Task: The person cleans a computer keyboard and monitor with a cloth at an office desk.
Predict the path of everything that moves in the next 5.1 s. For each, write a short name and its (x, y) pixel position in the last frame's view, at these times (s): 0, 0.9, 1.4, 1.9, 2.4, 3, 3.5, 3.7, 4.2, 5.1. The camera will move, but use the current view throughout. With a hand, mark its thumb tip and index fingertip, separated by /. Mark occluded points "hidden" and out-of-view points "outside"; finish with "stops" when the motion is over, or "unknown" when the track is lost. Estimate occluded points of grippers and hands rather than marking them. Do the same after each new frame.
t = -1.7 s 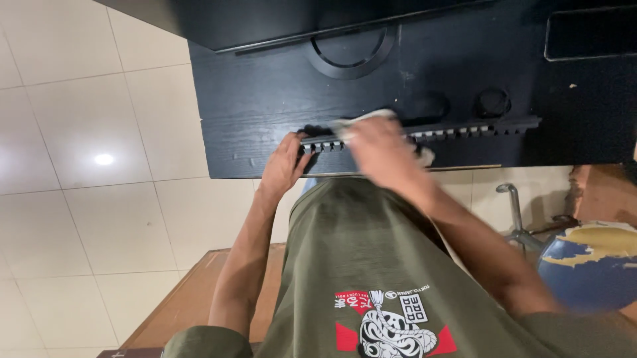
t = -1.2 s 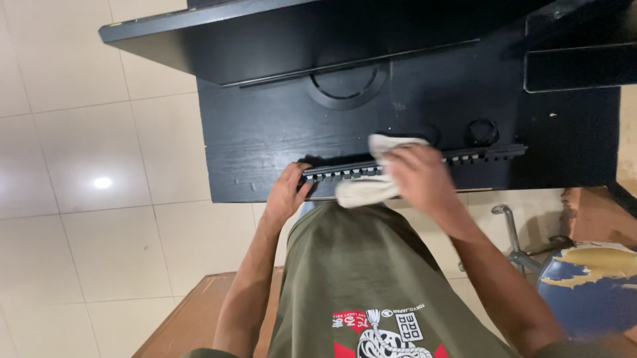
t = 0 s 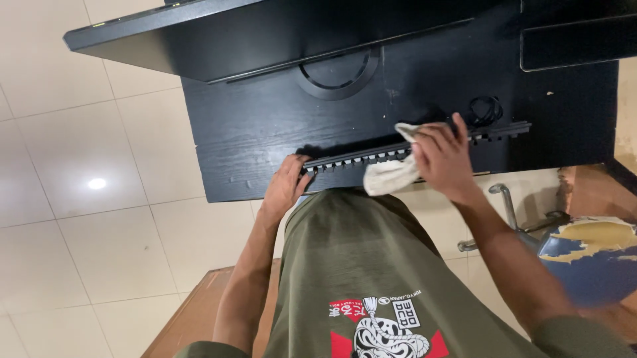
black computer keyboard: (403, 150) (400, 159) (378, 150) (368, 138) (364, 132) (361, 136) (359, 132) (356, 132) (352, 131) (361, 134)
white cleaning cloth: (398, 166) (469, 181) (455, 182) (439, 173) (432, 166) (377, 161) (373, 151) (372, 148) (369, 146) (357, 147)
left hand: (309, 176)/(307, 157) (292, 179)/(297, 159) (279, 179)/(282, 157) (300, 179)/(270, 138) (308, 176)/(272, 136) (319, 175)/(278, 140) (330, 157)/(296, 127) (331, 162)/(295, 129) (335, 164)/(295, 127) (336, 166)/(295, 129)
right hand: (414, 145)/(416, 138) (515, 151)/(494, 153) (485, 152)/(486, 157) (468, 141)/(460, 132) (451, 141)/(463, 136) (379, 163)/(378, 140) (362, 159)/(368, 135) (357, 148)/(363, 121) (350, 152)/(361, 122) (341, 158)/(345, 129)

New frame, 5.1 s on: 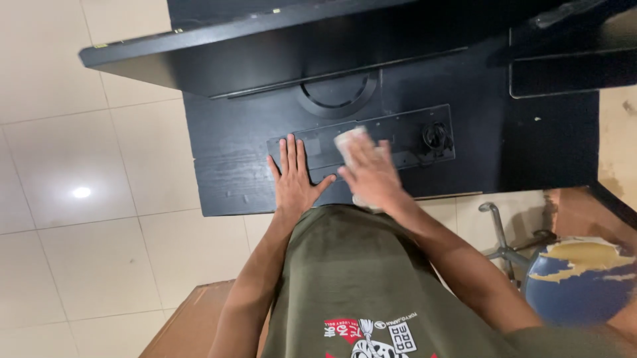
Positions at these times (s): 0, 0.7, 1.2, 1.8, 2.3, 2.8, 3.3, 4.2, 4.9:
black computer keyboard: (360, 147) (362, 148) (359, 142) (363, 147) (367, 152) (381, 153) (372, 152) stops
white cleaning cloth: (356, 159) (394, 163) (385, 155) (388, 155) (394, 171) (349, 163) (370, 158) (331, 160) (325, 161)
left hand: (335, 178)/(295, 140) (336, 176)/(298, 139) (337, 178)/(297, 140) (337, 180)/(302, 138) (335, 185)/(303, 139) (334, 185)/(303, 141) (330, 185)/(297, 141) (322, 187)/(293, 142) (314, 189)/(287, 141)
right hand: (340, 170)/(344, 142) (384, 148)/(406, 124) (355, 148)/(380, 120) (365, 153)/(385, 124) (386, 159)/(396, 135) (336, 166)/(330, 142) (351, 157)/(353, 130) (310, 168)/(304, 142) (307, 172)/(297, 148)

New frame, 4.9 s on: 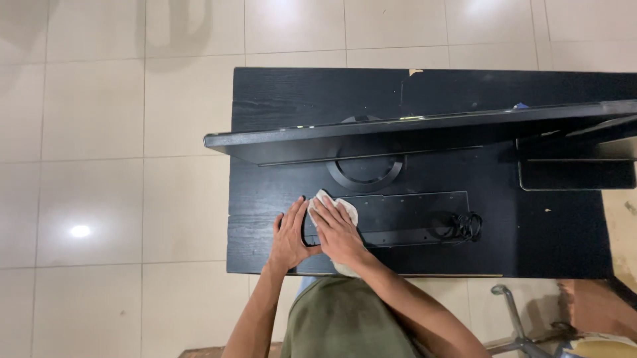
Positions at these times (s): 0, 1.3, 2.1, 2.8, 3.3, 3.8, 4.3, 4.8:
black computer keyboard: (382, 220) (382, 218) (384, 211) (385, 207) (384, 205) (389, 205) (388, 204) (398, 209)
white cleaning cloth: (338, 223) (347, 214) (329, 204) (342, 204) (328, 209) (376, 207) (414, 215) (442, 229)
left hand: (325, 248)/(305, 201) (325, 248)/(299, 200) (318, 234)/(300, 190) (321, 240)/(301, 186) (317, 234)/(299, 187) (320, 239)/(301, 186) (322, 239)/(303, 187) (330, 235)/(317, 187)
right hand: (320, 231)/(314, 209) (322, 228)/(326, 202) (305, 216)/(304, 194) (325, 210)/(321, 189) (321, 228)/(312, 204) (356, 213)/(362, 192) (398, 210)/(409, 190) (443, 208)/(461, 190)

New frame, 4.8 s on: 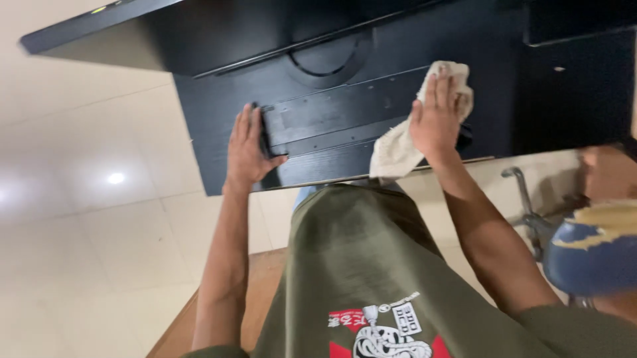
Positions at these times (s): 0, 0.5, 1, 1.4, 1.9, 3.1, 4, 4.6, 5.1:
white cleaning cloth: (416, 127) (426, 125) (429, 129) (430, 125) (426, 120) (427, 133) (391, 122) (422, 131) (418, 123)
left hand: (286, 160)/(254, 108) (352, 143)/(324, 91) (355, 147)/(327, 94) (354, 149)/(326, 95) (353, 148)/(325, 94) (347, 153)/(323, 98) (351, 153)/(325, 100) stops
right hand: (415, 102)/(435, 73) (429, 131)/(427, 97) (426, 124)/(431, 97) (420, 122)/(431, 92) (410, 118)/(427, 84) (410, 139)/(418, 111) (367, 129)/(371, 98) (416, 130)/(426, 100) (399, 148)/(403, 117)

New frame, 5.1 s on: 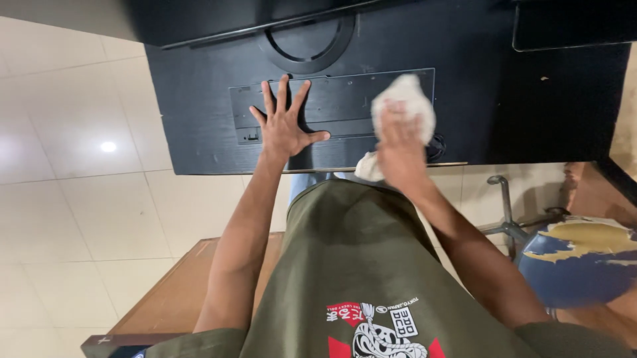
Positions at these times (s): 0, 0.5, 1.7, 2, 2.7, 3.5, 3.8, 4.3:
black computer keyboard: (333, 107) (334, 109) (362, 105) (370, 103) (367, 105) (363, 109) (338, 112) (338, 112)
white cleaning cloth: (400, 119) (415, 123) (415, 137) (413, 131) (416, 131) (410, 134) (380, 150) (363, 127)
left hand: (329, 141)/(306, 82) (330, 142)/(309, 83) (360, 148)/(356, 76) (362, 144)/(358, 76) (362, 146)/(359, 77) (364, 144)/(362, 76) (380, 163)/(372, 121) (341, 128)/(341, 125)
right hand: (379, 143)/(385, 112) (386, 144)/(410, 108) (421, 124)/(441, 100) (425, 92)/(439, 80) (436, 93)/(442, 72) (411, 141)/(403, 123) (388, 129)/(383, 119) (422, 108)/(422, 97)

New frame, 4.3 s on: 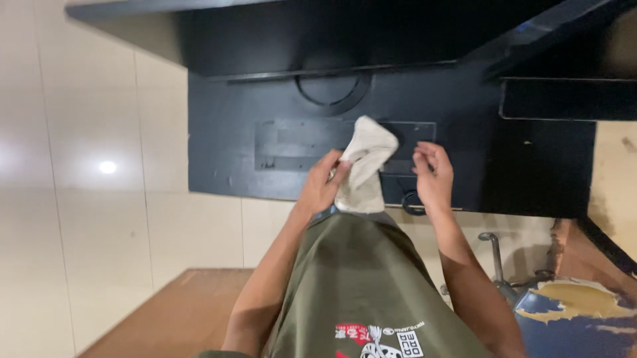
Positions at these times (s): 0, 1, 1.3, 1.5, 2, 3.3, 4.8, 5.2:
black computer keyboard: (340, 145) (381, 140) (384, 140) (374, 139) (382, 144) (358, 144) (354, 146) (340, 146)
white cleaning cloth: (364, 164) (404, 139) (376, 151) (396, 151) (319, 153) (296, 150) (296, 168) (298, 178)
left hand: (345, 162)/(345, 160) (454, 129)/(456, 114) (388, 124)/(385, 115) (415, 130)/(406, 120) (319, 126)/(312, 118) (275, 145)/(267, 127) (287, 178)/(262, 148) (276, 180)/(266, 141)
right hand: (417, 154)/(418, 145) (437, 142)/(454, 134) (439, 143)/(458, 134) (439, 145)/(457, 136) (443, 145)/(458, 137) (446, 142)/(460, 137) (447, 139)/(461, 134) (447, 138)/(469, 126)

